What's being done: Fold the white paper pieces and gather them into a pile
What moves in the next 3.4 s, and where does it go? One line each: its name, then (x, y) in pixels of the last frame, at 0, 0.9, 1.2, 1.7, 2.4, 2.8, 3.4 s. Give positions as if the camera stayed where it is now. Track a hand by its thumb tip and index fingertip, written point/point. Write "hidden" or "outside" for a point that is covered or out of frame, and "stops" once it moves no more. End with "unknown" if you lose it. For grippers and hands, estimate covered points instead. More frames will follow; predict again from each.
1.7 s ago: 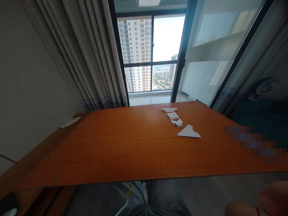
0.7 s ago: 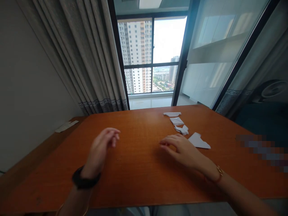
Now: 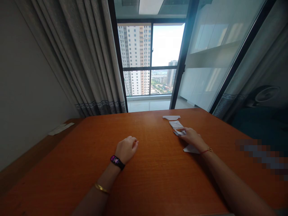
white three-pointed paper star: (180, 133) (164, 133) (174, 151) stops
white folded paper square: (176, 125) (176, 125) (171, 128) (147, 148) (142, 146) (137, 136) (143, 153)
white folded paper boat: (171, 118) (171, 118) (171, 118) (167, 117) (158, 130) stops
white folded paper boat: hidden hidden hidden hidden (165, 119) (162, 127) (152, 139)
white folded paper boat: hidden hidden hidden hidden hidden (173, 122) (165, 123)
left hand: (137, 141)/(137, 143) (141, 146)/(141, 148) (142, 147)/(143, 149) (150, 156)/(148, 141) (145, 149)/(146, 142) (136, 135)/(137, 133) (141, 157)/(145, 152)
right hand: (180, 135)/(179, 130) (168, 131)/(165, 126) (170, 130)/(169, 127) (168, 118)/(169, 115) (166, 121)/(169, 118) (162, 126)/(165, 124) (166, 124)/(166, 121)

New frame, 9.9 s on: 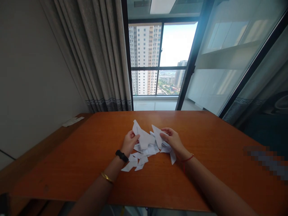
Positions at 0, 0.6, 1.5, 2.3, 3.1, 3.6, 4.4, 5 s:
white folded paper triangle: (143, 136) (145, 143) (163, 169) (163, 169) (163, 169) (163, 169) (163, 169) (162, 175)
white folded paper triangle: (158, 136) (156, 141) (149, 143) (158, 136) (163, 135) (156, 130) (153, 143) (161, 139)
left hand: (142, 134)/(139, 133) (143, 135)/(139, 131) (147, 167)/(144, 143) (148, 139)/(147, 139) (149, 137)/(144, 130) (137, 124)/(136, 127) (136, 143)/(130, 137) (142, 132)/(139, 128)
right hand: (161, 134)/(161, 131) (152, 138)/(153, 137) (154, 144)/(152, 134) (162, 139)/(160, 135) (154, 140)/(156, 138) (159, 132)/(160, 133) (155, 139)/(154, 133) (155, 169)/(155, 161)

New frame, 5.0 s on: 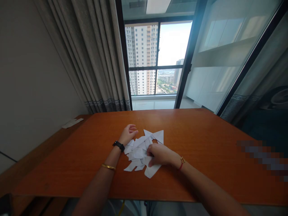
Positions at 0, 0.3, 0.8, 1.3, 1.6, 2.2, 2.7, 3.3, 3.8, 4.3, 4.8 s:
white three-pointed paper star: (167, 157) (167, 157) (167, 157) (166, 150) (165, 146) (149, 145) hidden hidden hidden hidden hidden
white folded paper triangle: (153, 168) (151, 141) hidden hidden hidden hidden hidden hidden hidden hidden hidden
left hand: (139, 131)/(136, 127) (136, 149)/(136, 137) (145, 163)/(142, 134) (148, 160)/(144, 132) (149, 155)/(140, 126) (146, 158)/(145, 133) (143, 158)/(141, 129) (151, 155)/(149, 137) (125, 126)/(119, 121) (131, 129)/(129, 125) (141, 145)/(141, 137)
right hand: (151, 166)/(151, 158) (152, 134)/(154, 128) (152, 137)/(149, 134) unknown

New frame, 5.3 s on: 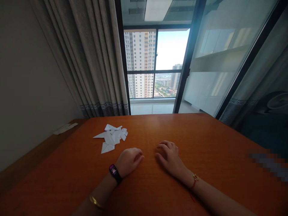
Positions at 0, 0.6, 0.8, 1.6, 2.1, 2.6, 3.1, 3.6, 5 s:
left hand: (143, 156)/(143, 157) (141, 156)/(141, 153) (140, 156)/(141, 152) (140, 157)/(141, 156) (140, 156)/(141, 155) (141, 156)/(141, 154) (140, 156)/(141, 154) (140, 156)/(141, 150) unknown
right hand: (159, 153)/(158, 149) (160, 150)/(162, 149) (161, 151)/(163, 152) (161, 154)/(163, 152) (162, 153)/(163, 147) (162, 153)/(163, 151) (162, 153)/(164, 152) (162, 152)/(162, 148) (157, 158)/(159, 144)

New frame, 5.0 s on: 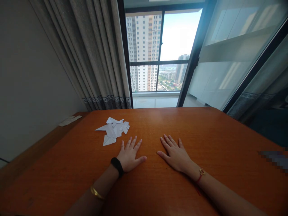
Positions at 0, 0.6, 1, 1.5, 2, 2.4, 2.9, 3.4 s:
white tapered folded paper piece: hidden hidden hidden hidden (112, 130) (107, 128) (125, 129) (158, 149)

